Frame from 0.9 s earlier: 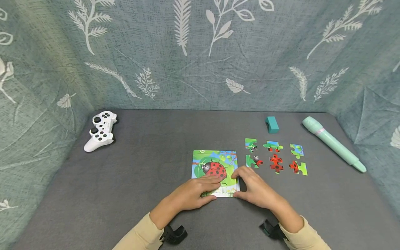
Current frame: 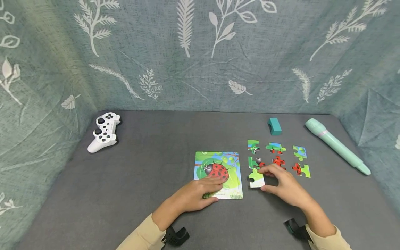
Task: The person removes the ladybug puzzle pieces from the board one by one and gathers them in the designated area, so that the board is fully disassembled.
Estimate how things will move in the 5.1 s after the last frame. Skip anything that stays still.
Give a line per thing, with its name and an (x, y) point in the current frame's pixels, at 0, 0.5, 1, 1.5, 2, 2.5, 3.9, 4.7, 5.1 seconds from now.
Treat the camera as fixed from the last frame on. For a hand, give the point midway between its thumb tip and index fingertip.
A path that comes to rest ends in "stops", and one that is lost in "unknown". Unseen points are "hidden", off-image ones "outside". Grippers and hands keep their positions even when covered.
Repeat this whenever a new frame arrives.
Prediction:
lime green and white corner puzzle piece: (257, 179) (295, 183) (305, 188) stops
green and white edge puzzle piece with two tabs: (221, 192) (221, 192) (221, 192) (221, 192) (221, 192) (221, 192) (218, 189) (220, 186) (241, 182)
left hand: (214, 190) (213, 190) (213, 190) (213, 190) (213, 192) (208, 185) (202, 184) stops
right hand: (249, 179) (286, 182) (296, 186) (296, 185) (260, 174) (217, 178) (212, 186) (215, 182) (235, 180)

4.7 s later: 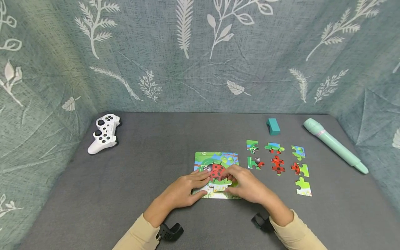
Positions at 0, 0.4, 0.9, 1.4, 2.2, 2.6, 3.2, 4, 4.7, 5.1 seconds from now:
green and white edge puzzle piece with two tabs: (219, 186) (240, 182) (276, 185) (281, 185) stops
green and pale blue corner puzzle piece: (202, 189) (202, 189) (202, 189) (202, 189) (202, 189) (202, 189) (202, 189) (199, 185) (209, 182) (235, 180)
left hand: (202, 183) (201, 184) (201, 183) (200, 182) (198, 180) (193, 179) stops
right hand: (215, 182) (235, 179) (268, 183) (273, 184) (245, 173) (213, 174) (199, 184) (197, 184) (205, 180) (230, 178)

